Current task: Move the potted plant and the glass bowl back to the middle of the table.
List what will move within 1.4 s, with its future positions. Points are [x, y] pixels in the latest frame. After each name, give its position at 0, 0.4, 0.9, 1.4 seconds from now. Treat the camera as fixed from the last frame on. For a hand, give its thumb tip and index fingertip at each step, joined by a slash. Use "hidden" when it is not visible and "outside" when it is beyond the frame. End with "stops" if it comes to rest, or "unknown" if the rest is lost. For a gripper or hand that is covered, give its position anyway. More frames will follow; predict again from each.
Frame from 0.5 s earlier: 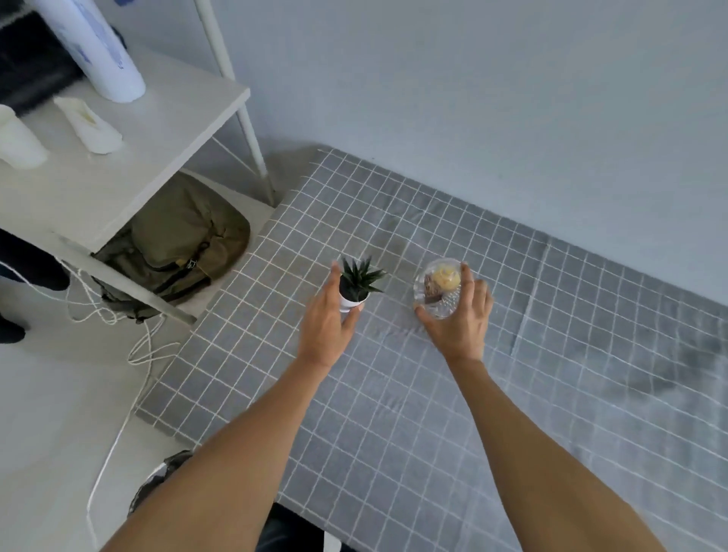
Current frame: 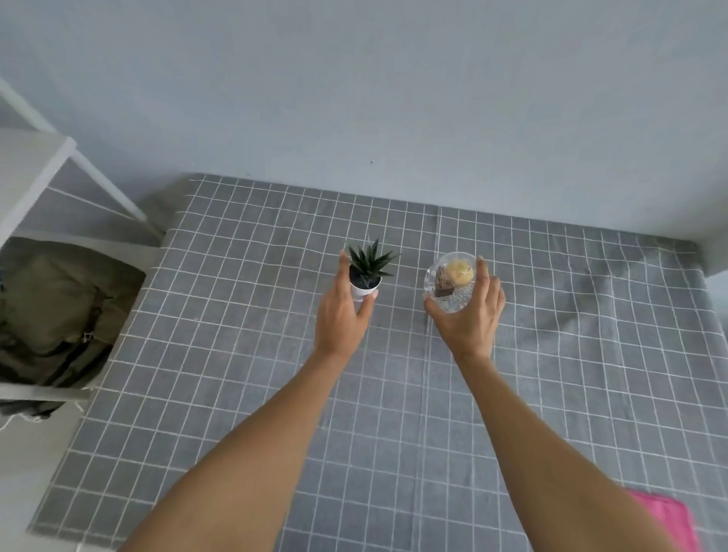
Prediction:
small succulent in white pot: [366, 277] [405, 259] [413, 257] [412, 257]
clear glass bowl with dried flowers: [453, 281] [472, 268] stops
left hand: [374, 292]/[343, 254] [412, 273]/[384, 239] [419, 270]/[389, 238] [408, 286]/[371, 247]
right hand: [426, 297]/[477, 260] [444, 280]/[497, 251] [441, 282]/[497, 250] [451, 289]/[502, 250]

